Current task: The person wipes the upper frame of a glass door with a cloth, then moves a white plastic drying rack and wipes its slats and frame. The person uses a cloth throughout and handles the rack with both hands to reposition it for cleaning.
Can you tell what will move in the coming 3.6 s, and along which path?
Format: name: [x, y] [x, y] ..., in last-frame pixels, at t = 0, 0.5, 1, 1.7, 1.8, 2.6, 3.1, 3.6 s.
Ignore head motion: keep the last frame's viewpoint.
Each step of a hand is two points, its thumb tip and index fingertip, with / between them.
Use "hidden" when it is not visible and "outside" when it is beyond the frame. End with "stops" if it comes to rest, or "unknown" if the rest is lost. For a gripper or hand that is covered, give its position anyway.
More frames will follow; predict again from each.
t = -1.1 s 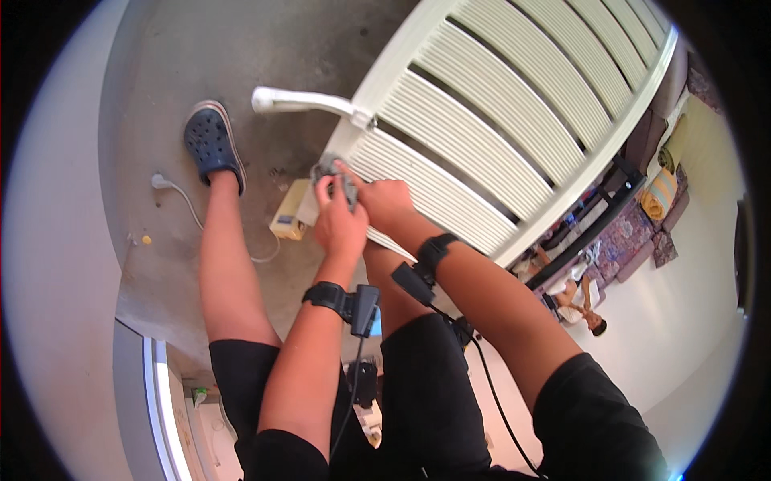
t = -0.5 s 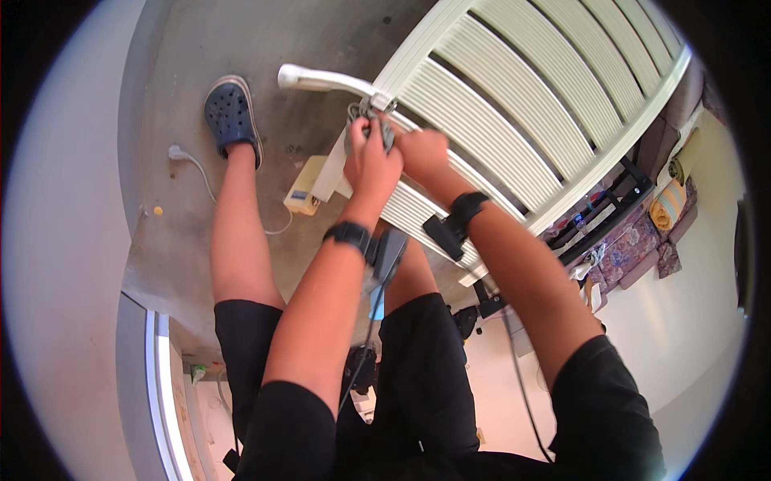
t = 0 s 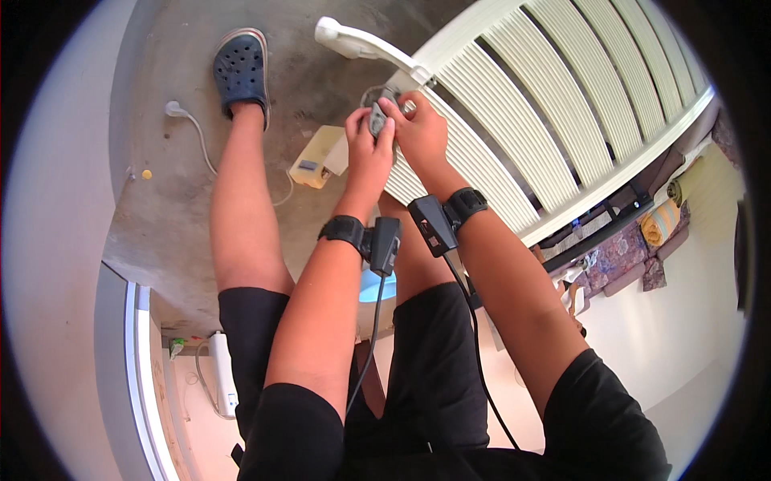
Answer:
gray cloth: [382, 111] [377, 111] [383, 115] [376, 113] [381, 113] [385, 101] [356, 126] [360, 132]
left hand: [391, 121]/[376, 113] [373, 116]/[357, 106] [372, 119]/[357, 104] [370, 106]/[354, 99] [381, 109]/[365, 100] [385, 94]/[366, 85] [362, 120]/[339, 102] [361, 123]/[336, 126]
right hand: [383, 106]/[405, 109] [393, 96]/[402, 110] [392, 101]/[418, 95] [388, 109]/[397, 103] [387, 113]/[398, 112] [397, 94]/[403, 112] [370, 119]/[379, 135] [372, 121]/[380, 140]

